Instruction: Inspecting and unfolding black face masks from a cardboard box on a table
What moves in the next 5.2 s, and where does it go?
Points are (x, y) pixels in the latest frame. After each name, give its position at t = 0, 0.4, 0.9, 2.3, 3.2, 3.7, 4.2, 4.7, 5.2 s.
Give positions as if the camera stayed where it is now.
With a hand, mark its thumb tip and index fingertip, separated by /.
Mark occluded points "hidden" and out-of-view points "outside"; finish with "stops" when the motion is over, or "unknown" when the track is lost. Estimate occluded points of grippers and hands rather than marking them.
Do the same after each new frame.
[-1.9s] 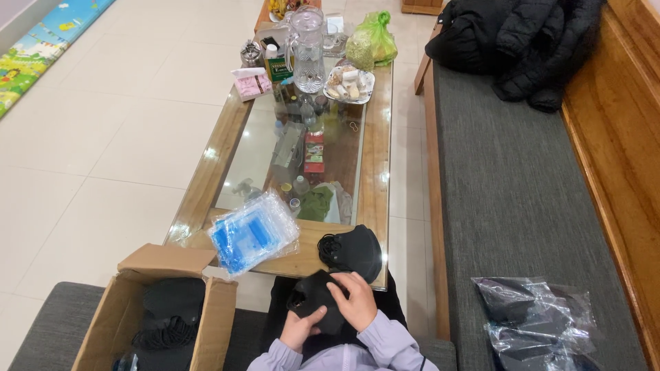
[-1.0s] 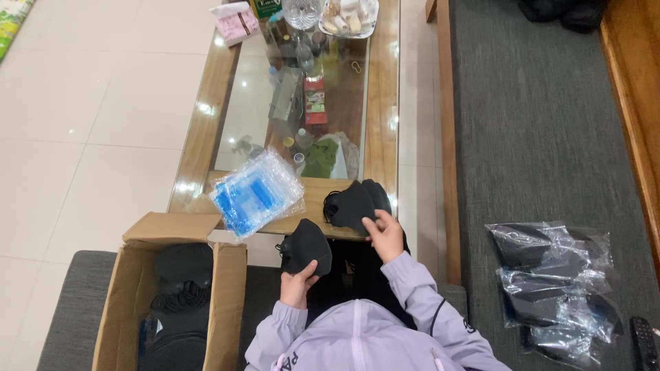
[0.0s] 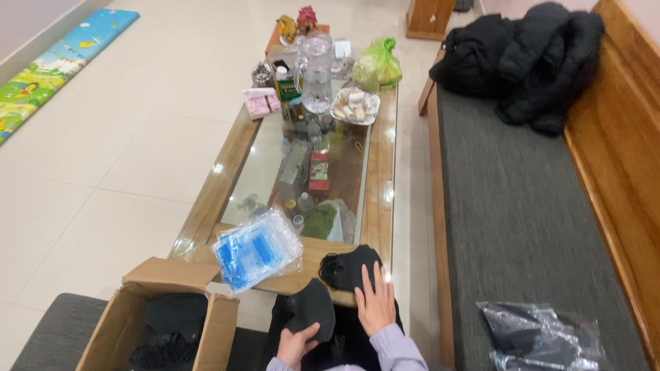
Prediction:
small bunch of black face masks: (308, 311) (316, 312) (321, 308) (313, 311) (308, 312) (309, 318) (305, 329) (318, 334) (315, 328)
left hand: (317, 321)/(300, 326) (320, 325)/(307, 330) (325, 316)/(318, 315) (323, 320)/(321, 315) (313, 322)/(309, 318) (315, 326)/(313, 319) (312, 336)/(313, 323) (322, 344)/(323, 331) (324, 332)/(325, 323)
right hand: (357, 288)/(363, 265) (358, 291)/(365, 268) (356, 286)/(360, 264) (333, 308)/(328, 302) (368, 278)/(370, 267) (368, 282)/(373, 264) (350, 310)/(349, 295) (327, 336)/(333, 309) (330, 330)/(330, 322)

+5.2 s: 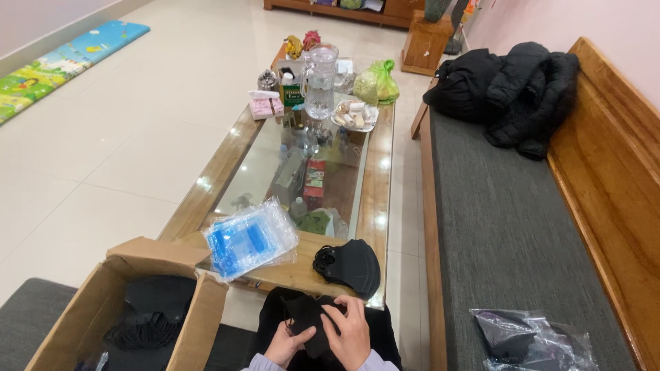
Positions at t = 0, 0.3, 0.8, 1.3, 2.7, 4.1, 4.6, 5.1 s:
small bunch of black face masks: (307, 317) (301, 308) (300, 312) (292, 314) (302, 324) (284, 316) stops
black face mask: hidden hidden hidden hidden hidden (334, 269) (347, 268) (349, 267)
left hand: (314, 326)/(316, 318) (306, 319)/(307, 315) (307, 326)/(309, 314) (298, 323)/(295, 308) (311, 332)/(286, 334) (296, 325)/(296, 317) stops
right hand: (324, 314)/(325, 306) (316, 325)/(311, 314) (339, 304)/(327, 301) (366, 280)/(373, 266) (317, 307)/(319, 287) (352, 282)/(356, 277) (363, 280)/(369, 268) (364, 279)/(369, 266)

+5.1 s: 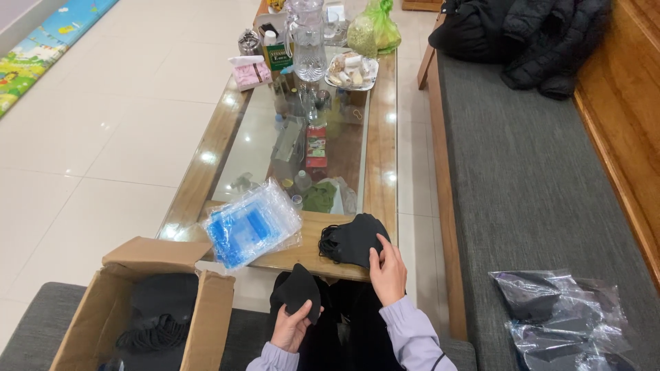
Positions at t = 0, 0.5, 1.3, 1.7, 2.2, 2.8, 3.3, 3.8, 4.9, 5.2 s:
small bunch of black face masks: (297, 291) (301, 291) (355, 231) (359, 233) hidden hidden hidden hidden hidden hidden
thick stack of black face masks: (354, 242) (354, 242) (354, 242) (354, 242) (356, 239) (355, 250) (362, 248) stops
left hand: (308, 300)/(309, 289) (313, 301)/(311, 288) (305, 295)/(304, 289) (304, 295)/(304, 289) (307, 295)/(307, 291) (340, 259)/(335, 228) (353, 247)/(343, 206) (352, 251)/(356, 220) (350, 255)/(360, 225) (349, 253)/(363, 227)
right hand: (374, 250)/(378, 235) (320, 303)/(322, 291) (375, 237)/(377, 226) (380, 239)/(380, 226) (368, 246)/(387, 221) (361, 255)/(377, 234) (361, 254)/(378, 218) (365, 253)/(374, 233) (368, 257)/(372, 235) (371, 257)/(375, 233)

